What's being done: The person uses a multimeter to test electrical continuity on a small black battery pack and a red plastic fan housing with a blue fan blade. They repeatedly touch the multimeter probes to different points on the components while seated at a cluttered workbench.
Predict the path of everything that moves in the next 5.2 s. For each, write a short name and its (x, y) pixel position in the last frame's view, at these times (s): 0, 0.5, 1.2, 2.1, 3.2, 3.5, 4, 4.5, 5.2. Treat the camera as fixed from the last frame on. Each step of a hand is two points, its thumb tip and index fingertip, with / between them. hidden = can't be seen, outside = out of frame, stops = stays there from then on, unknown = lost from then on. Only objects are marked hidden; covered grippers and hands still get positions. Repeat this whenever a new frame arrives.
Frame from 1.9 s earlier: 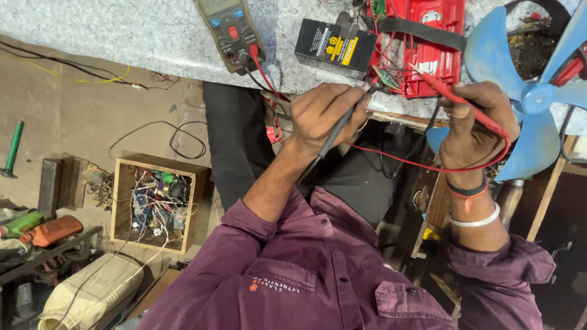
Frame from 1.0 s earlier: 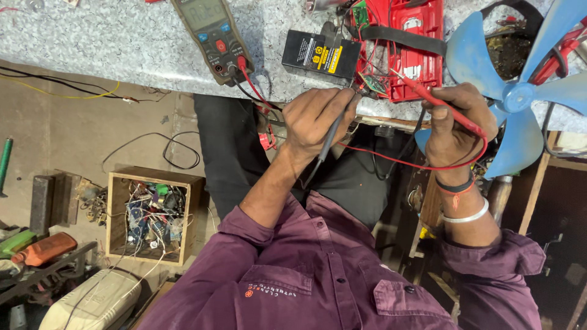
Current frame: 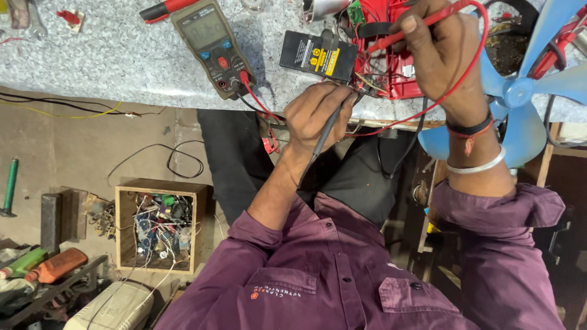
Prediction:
red multimeter probe: (415, 27) (412, 26) (410, 30) (417, 26) (418, 26) (417, 25) (421, 22) (422, 26) (494, 52)
black multimeter probe: (327, 129) (327, 125) (330, 130) (332, 130) (332, 129) (331, 129) (332, 129) (333, 130) (291, 139)
left hand: (351, 94)/(347, 89) (350, 94)/(345, 88) (353, 97)/(344, 91) (356, 96)/(348, 90) (356, 97)/(349, 91) (355, 97)/(350, 90) (356, 95)/(350, 89) (358, 96)/(352, 89) (324, 106)/(320, 101)
right hand: (415, 22)/(405, 34) (409, 19)/(402, 34) (410, 14)/(407, 33) (416, 11)/(409, 32) (420, 12)/(414, 36) (419, 13)/(411, 35) (423, 12)/(414, 36) (425, 13)/(418, 37) (477, 45)/(494, 43)

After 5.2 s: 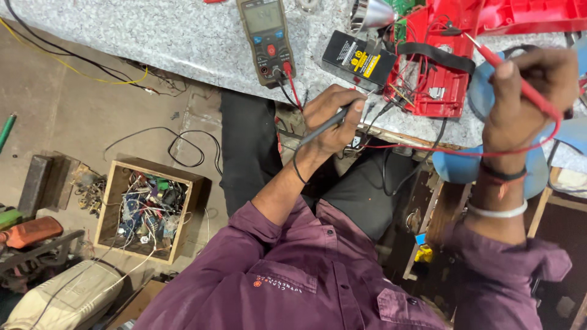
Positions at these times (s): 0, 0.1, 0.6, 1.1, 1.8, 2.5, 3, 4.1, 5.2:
red multimeter probe: (515, 79) (519, 98) (504, 111) (506, 106) (505, 110) (502, 111) (505, 109) (461, 130) (473, 137)
black multimeter probe: (327, 125) (328, 124) (362, 114) (361, 115) (359, 116) (365, 114) (368, 111) (352, 127) (356, 134)
left hand: (363, 99)/(360, 94) (365, 96)/(362, 93) (398, 88)/(394, 85) (397, 90)/(393, 88) (394, 91)/(391, 88) (400, 89)/(396, 87) (403, 86)/(400, 83) (385, 104)/(380, 100) (390, 111)/(387, 107)
right hand: (503, 70)/(515, 73) (513, 80)/(524, 84) (505, 97)/(513, 96) (507, 99)/(512, 89) (506, 101)/(509, 93) (502, 102)/(506, 94) (504, 95)/(508, 88) (463, 117)/(472, 105) (471, 123)/(479, 114)

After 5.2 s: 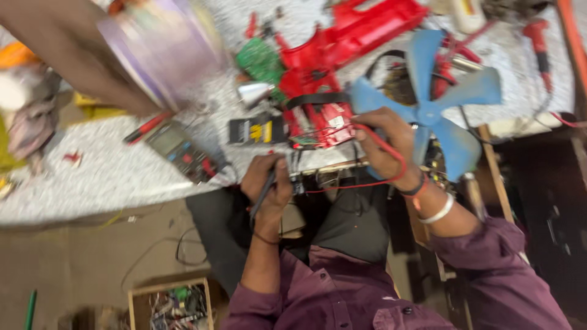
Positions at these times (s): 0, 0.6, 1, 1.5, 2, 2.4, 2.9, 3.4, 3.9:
black multimeter probe: (264, 191) (249, 205) (230, 238) (176, 259) (310, 277) (315, 277) (308, 276) (306, 279) (291, 286)
bunch of purple and green banknotes: (165, 50) (165, 50) (197, 102) (273, 119) (369, 245) (376, 240) (378, 224) (362, 234) (338, 248)
left hand: (282, 156)/(282, 153) (266, 171)/(263, 169) (246, 204)/(243, 204) (178, 220)/(205, 193) (355, 252)/(342, 252) (360, 251)/(353, 245) (343, 235)/(327, 224) (328, 240)/(321, 227) (332, 252)/(323, 237)
right hand: (358, 132)/(360, 122) (372, 104)/(373, 79) (175, 132)/(171, 106) (225, 166)/(221, 139) (375, 275)/(411, 244) (415, 278)/(421, 270) (412, 255)/(422, 234) (357, 244)/(379, 233) (347, 262)/(337, 235)

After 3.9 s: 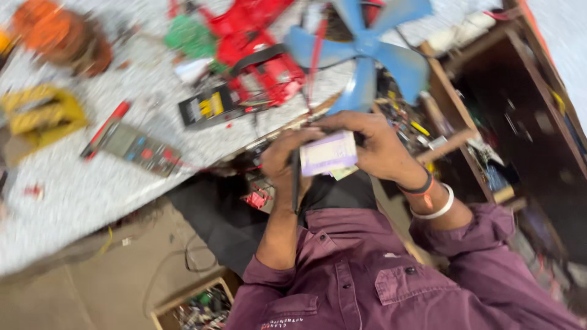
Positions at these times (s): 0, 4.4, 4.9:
black multimeter probe: (296, 179) (268, 158) (263, 169)
left hand: (321, 143)/(310, 130) (287, 124)/(279, 113) (259, 140)/(257, 116)

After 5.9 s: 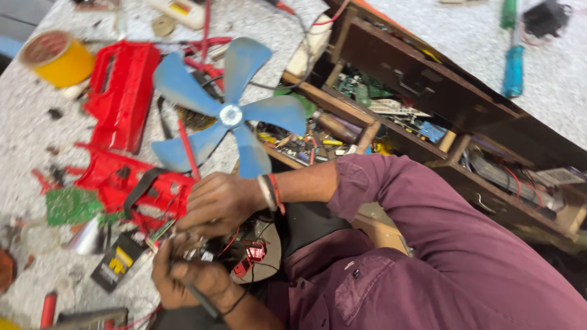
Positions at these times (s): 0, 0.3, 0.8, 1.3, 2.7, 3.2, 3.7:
black multimeter probe: (200, 298) (201, 294) (199, 307) (214, 297) (207, 291) (201, 262) hidden
left hand: (179, 271)/(166, 243) (188, 267)/(179, 242) (186, 276)/(178, 249) (199, 259)/(186, 244) (222, 275)/(160, 270) outside outside
right hand: (193, 229)/(181, 226) (203, 228)/(188, 230) (186, 244)/(178, 240) (188, 241)/(186, 239) (189, 280)/(173, 264) (156, 266)/(158, 250) unknown

